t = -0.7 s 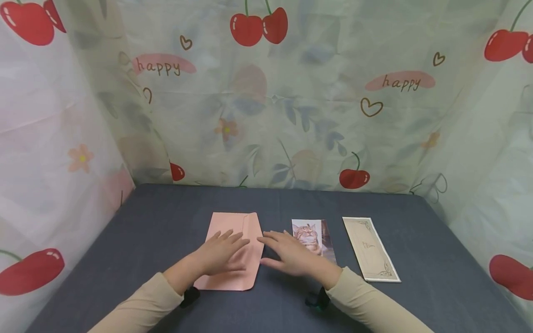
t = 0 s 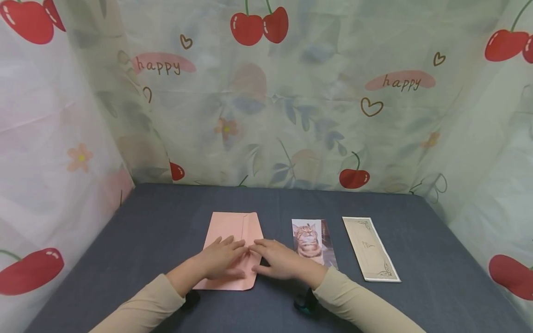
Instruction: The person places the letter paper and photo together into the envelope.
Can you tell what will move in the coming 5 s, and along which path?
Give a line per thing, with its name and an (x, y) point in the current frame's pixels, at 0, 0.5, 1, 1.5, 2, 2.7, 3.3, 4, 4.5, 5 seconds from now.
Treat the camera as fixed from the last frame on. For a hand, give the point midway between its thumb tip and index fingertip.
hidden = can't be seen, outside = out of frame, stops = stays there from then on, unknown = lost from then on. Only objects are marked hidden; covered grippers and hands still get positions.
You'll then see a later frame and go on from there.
left hand: (248, 257) (249, 258) (245, 256) (240, 262) stops

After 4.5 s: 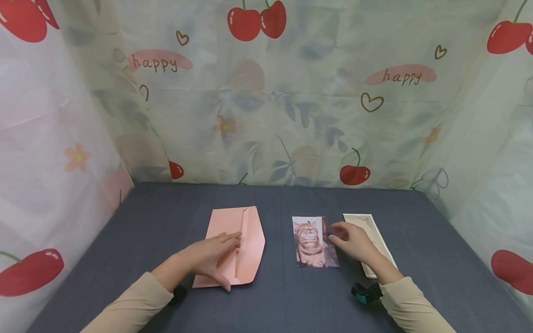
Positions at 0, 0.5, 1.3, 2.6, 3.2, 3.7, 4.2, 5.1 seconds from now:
cat photo: (314, 241) (314, 241) (315, 241) (314, 239) (313, 235) (309, 229) (303, 227) (289, 229)
right hand: (328, 230) (330, 235) (328, 237) (329, 233) (328, 228) (324, 223) (318, 219) (305, 220)

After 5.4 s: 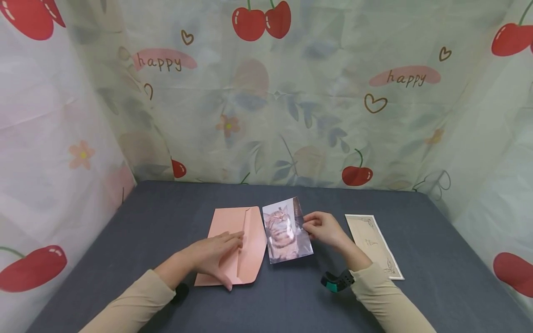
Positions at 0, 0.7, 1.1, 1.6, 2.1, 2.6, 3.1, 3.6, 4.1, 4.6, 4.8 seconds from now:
cat photo: (287, 230) (276, 234) (272, 236) (268, 237) (263, 237) (259, 238) (255, 238) (253, 238) stops
right hand: (303, 221) (292, 225) (288, 227) (284, 227) (280, 227) (275, 227) (270, 227) (266, 229) (263, 230) (259, 230) (257, 231)

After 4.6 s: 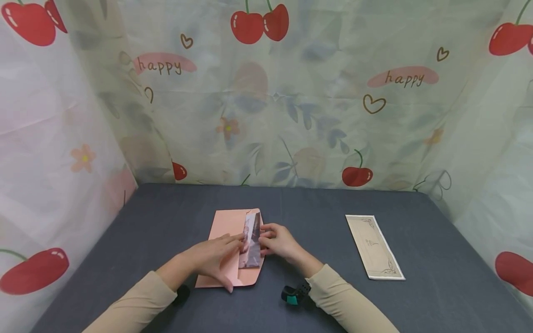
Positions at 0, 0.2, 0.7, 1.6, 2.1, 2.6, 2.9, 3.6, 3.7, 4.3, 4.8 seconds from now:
right hand: (259, 231) (258, 232) (256, 231) (252, 232) (250, 233) (249, 234) (248, 234) (246, 233) (246, 233) (247, 234) (253, 235)

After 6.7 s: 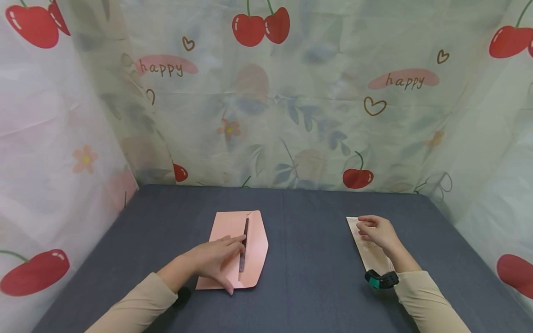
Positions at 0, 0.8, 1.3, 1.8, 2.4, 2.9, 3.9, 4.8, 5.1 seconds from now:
cream folded letter paper: (372, 249) (372, 249) (374, 249) (373, 248) (370, 246) (366, 240) (352, 237) (337, 237) (333, 237)
right hand: (355, 219) (378, 230) (377, 235) (377, 238) (379, 233) (374, 227) (359, 220) (345, 218) (340, 219)

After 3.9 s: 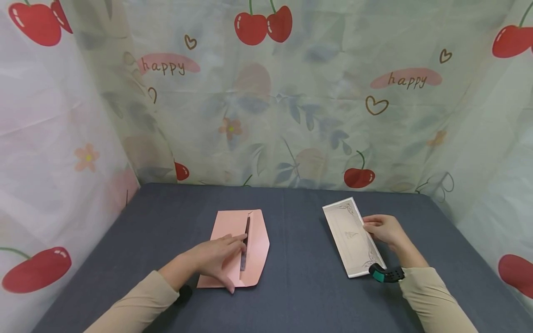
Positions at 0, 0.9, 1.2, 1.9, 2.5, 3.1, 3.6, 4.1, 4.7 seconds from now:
cream folded letter paper: (353, 237) (338, 236) (334, 236) (323, 236) (317, 237) (308, 238) (299, 239) (291, 240) (283, 241)
right hand: (360, 219) (346, 218) (341, 218) (331, 218) (324, 219) (316, 220) (309, 221) (300, 222) (293, 223)

